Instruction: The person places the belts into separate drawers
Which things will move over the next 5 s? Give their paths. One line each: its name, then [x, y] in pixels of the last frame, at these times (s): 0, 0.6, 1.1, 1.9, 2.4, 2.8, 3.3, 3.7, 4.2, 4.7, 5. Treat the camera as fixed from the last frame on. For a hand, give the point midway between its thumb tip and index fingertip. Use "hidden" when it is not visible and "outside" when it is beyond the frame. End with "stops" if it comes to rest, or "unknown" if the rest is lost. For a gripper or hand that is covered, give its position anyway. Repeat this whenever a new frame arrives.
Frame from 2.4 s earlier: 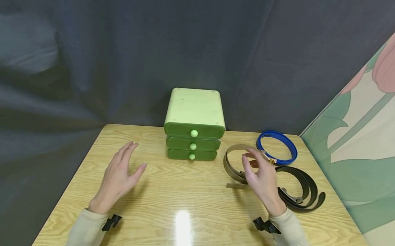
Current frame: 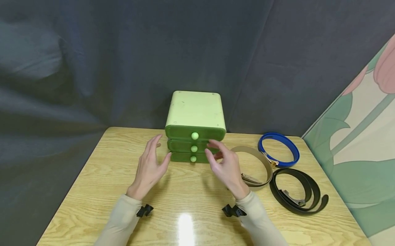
green top drawer with round knob: [195, 133] [195, 133] [195, 133] [195, 133] [195, 134] [195, 136] [196, 139] [195, 141] [195, 143] [196, 147] [195, 149]
left hand: [171, 144] [173, 141] [175, 140] [175, 139] [175, 139] [174, 138] [172, 136] [170, 136] stops
right hand: [211, 146] [203, 143] [200, 139] [198, 137] [198, 138] [198, 140] [198, 143] [198, 147] [199, 151] [199, 155] [199, 158]

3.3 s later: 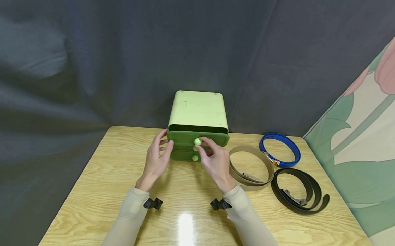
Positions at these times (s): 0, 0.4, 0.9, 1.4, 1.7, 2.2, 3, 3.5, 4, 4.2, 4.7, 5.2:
green top drawer with round knob: [198, 138] [198, 140] [198, 143] [198, 146] [198, 148] [197, 152] [197, 155] stops
right hand: [201, 143] [200, 146] [201, 150] [201, 154] [202, 157] [201, 163] [202, 171] [206, 173] [212, 176] [215, 177] [223, 179] [231, 180]

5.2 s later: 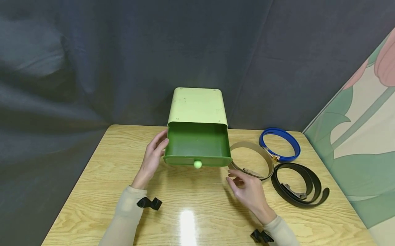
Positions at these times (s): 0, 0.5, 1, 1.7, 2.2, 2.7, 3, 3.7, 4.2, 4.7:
right hand: [232, 176] [239, 179] [242, 181] [238, 174] [248, 173] stops

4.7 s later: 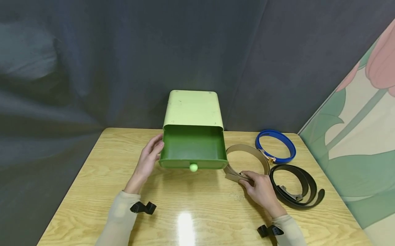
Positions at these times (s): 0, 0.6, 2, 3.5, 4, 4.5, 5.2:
coiled tan belt: [246, 164] [249, 162] [252, 156] [248, 150] [238, 149] [219, 149] [207, 149]
right hand: [245, 177] [248, 173] [259, 166] [262, 163] [252, 165] [232, 166] [214, 163]

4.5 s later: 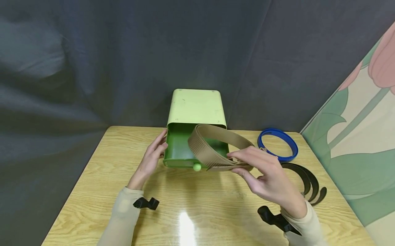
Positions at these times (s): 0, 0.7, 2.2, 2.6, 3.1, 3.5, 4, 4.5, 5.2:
coiled tan belt: [223, 148] [210, 147] [198, 143] stops
right hand: [235, 164] [217, 161] [205, 152] [204, 151] [202, 150] [202, 149] [202, 150] stops

